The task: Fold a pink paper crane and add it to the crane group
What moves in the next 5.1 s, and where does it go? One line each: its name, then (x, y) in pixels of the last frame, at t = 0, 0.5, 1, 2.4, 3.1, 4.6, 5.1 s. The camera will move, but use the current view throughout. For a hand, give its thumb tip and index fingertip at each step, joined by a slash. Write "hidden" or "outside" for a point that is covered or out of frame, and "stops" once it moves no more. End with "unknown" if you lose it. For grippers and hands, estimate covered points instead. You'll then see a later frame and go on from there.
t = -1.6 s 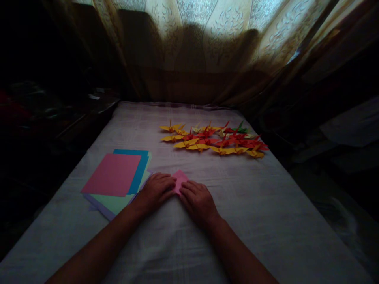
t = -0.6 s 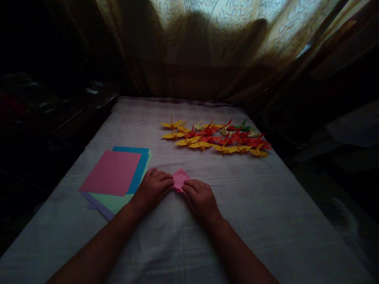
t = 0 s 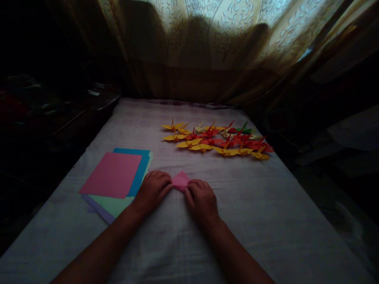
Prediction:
folded pink origami paper: (181, 181) (181, 182) (180, 182) (185, 183) (189, 184) stops
left hand: (173, 184)/(172, 186) (173, 183)/(169, 186) (170, 183)/(168, 185) (179, 200)/(182, 192) (180, 186)/(186, 185) (184, 190)/(184, 191) (183, 191)/(184, 192)
right hand: (187, 188)/(185, 190) (187, 186)/(187, 191) (187, 187)/(184, 188) (194, 193)/(191, 192) (199, 190)/(191, 187) (193, 184)/(195, 186) (193, 182)/(194, 185)

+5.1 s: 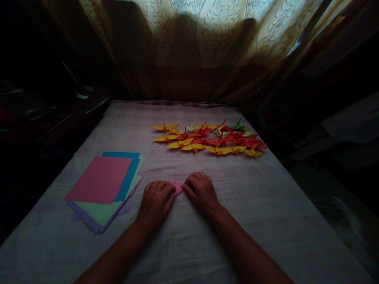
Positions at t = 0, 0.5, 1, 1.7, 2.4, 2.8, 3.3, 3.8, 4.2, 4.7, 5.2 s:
folded pink origami paper: (178, 187) (178, 187) (179, 187) (174, 189) (175, 189) (177, 189) (175, 191) (172, 197) (171, 200) (173, 195) (172, 194)
left hand: (174, 193)/(175, 194) (174, 193)/(176, 193) (173, 193)/(175, 192) (167, 192)/(170, 192) (170, 206)/(176, 191) (170, 206)/(175, 194) (167, 205)/(172, 198) (169, 209)/(176, 201) (161, 213)/(169, 199) (166, 207)/(171, 200) (171, 204)/(170, 200)
right hand: (184, 184)/(186, 187) (183, 184)/(186, 187) (187, 182)/(188, 183) (182, 196)/(177, 189) (186, 197)/(181, 189) (185, 200)/(181, 195) (186, 199)/(181, 193) (180, 206)/(173, 198) (176, 209)/(174, 199) (176, 199)/(174, 194) (175, 204)/(173, 199)

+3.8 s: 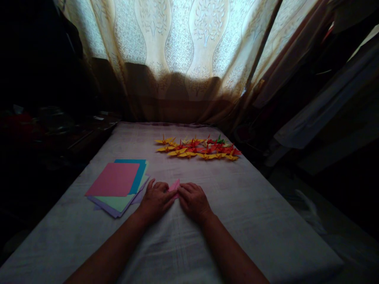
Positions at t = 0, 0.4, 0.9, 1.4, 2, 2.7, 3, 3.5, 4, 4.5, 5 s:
left hand: (173, 198)/(178, 192) (166, 202)/(172, 191) (171, 196)/(174, 192) (174, 193)/(173, 192) (172, 190)/(171, 191) (171, 188)/(170, 189) (171, 188)/(170, 189) (168, 190)/(169, 190) (168, 188)/(170, 188) (169, 188)/(172, 185) (171, 188)/(173, 181)
right hand: (181, 195)/(176, 190) (178, 198)/(176, 191) (178, 191)/(175, 188) (177, 195)/(175, 191) (179, 188)/(180, 191) (181, 187)/(180, 189) (176, 189)/(180, 189) (182, 189)/(181, 190) (180, 189)/(179, 187) (180, 186)/(178, 187) (184, 182)/(183, 182)

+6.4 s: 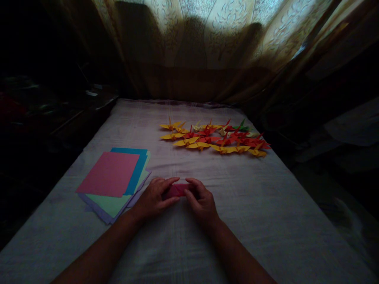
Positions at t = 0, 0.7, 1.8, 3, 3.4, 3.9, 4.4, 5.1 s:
folded pink origami paper: (178, 190) (177, 187) (176, 189) (179, 180) (179, 182) (180, 181) (182, 183) (180, 181)
left hand: (178, 198)/(178, 179) (172, 192)/(174, 176) (167, 181)/(168, 173) (173, 185)/(174, 180) (175, 188)/(173, 186) (177, 191)/(180, 189) (174, 185)/(175, 187) (170, 174)/(170, 177)
right hand: (187, 192)/(185, 181) (187, 191)/(185, 182) (180, 200)/(183, 176) (190, 188)/(184, 181) (185, 188)/(183, 186) (186, 187)/(182, 187) (194, 187)/(188, 182) (184, 203)/(181, 195)

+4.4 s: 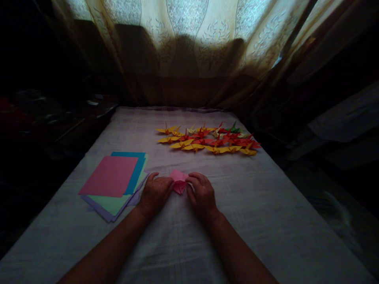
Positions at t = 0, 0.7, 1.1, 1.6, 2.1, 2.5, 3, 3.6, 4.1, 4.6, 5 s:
left hand: (171, 183)/(173, 185) (168, 174)/(168, 176) (175, 180)/(176, 176) (170, 170)/(170, 172) (169, 169)/(170, 171) (168, 168)/(169, 170) (170, 169)/(170, 170) (171, 169)/(171, 170) (171, 165)/(172, 170) (172, 167)/(173, 168) (170, 164)/(172, 166)
right hand: (189, 184)/(184, 180) (180, 200)/(178, 193) (180, 199)/(177, 190) (181, 198)/(176, 189) (192, 168)/(187, 165) (186, 167)/(183, 170) (183, 171)/(184, 174) (186, 166)/(184, 170) (178, 171)/(174, 172) stops

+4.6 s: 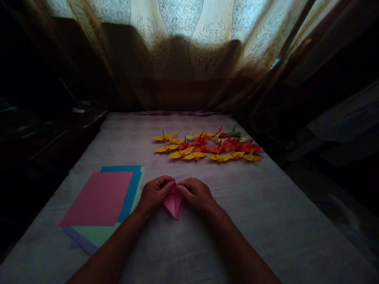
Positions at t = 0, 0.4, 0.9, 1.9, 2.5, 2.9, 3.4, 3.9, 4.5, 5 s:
left hand: (172, 182)/(174, 182) (170, 180)/(173, 180) (173, 181)/(173, 183) (173, 198)/(171, 170) (162, 185)/(164, 179) (170, 188)/(169, 187) (164, 187)/(163, 189) (159, 182)/(162, 188) (168, 189)/(168, 191) (170, 191)/(166, 191)

